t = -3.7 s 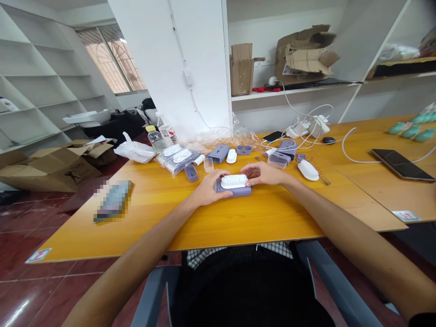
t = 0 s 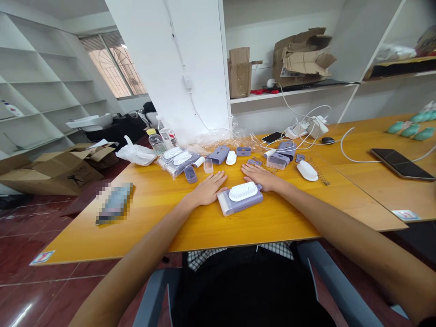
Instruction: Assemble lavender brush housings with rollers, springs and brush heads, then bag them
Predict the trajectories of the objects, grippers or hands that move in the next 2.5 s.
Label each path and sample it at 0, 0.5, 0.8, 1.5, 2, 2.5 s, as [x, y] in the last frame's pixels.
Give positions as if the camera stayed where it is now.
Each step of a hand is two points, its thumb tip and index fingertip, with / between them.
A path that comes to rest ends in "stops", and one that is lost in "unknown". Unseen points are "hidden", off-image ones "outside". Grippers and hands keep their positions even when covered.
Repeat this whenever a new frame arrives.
lavender brush housing: [240, 203] [240, 203] [240, 203] [232, 186] [227, 177] [229, 175]
white oval brush head: [243, 191] [243, 191] [243, 191] [232, 177] [229, 168] [231, 167]
left hand: [227, 189]/[228, 178] [225, 183]/[228, 178] [231, 197]/[237, 180] [226, 190]/[226, 177] [219, 179]/[218, 173] [220, 183]/[218, 181]
right hand: [244, 179]/[239, 170] [244, 179]/[239, 171] [243, 178]/[238, 171] [243, 173]/[239, 173] [247, 171]/[243, 165] [251, 176]/[248, 173]

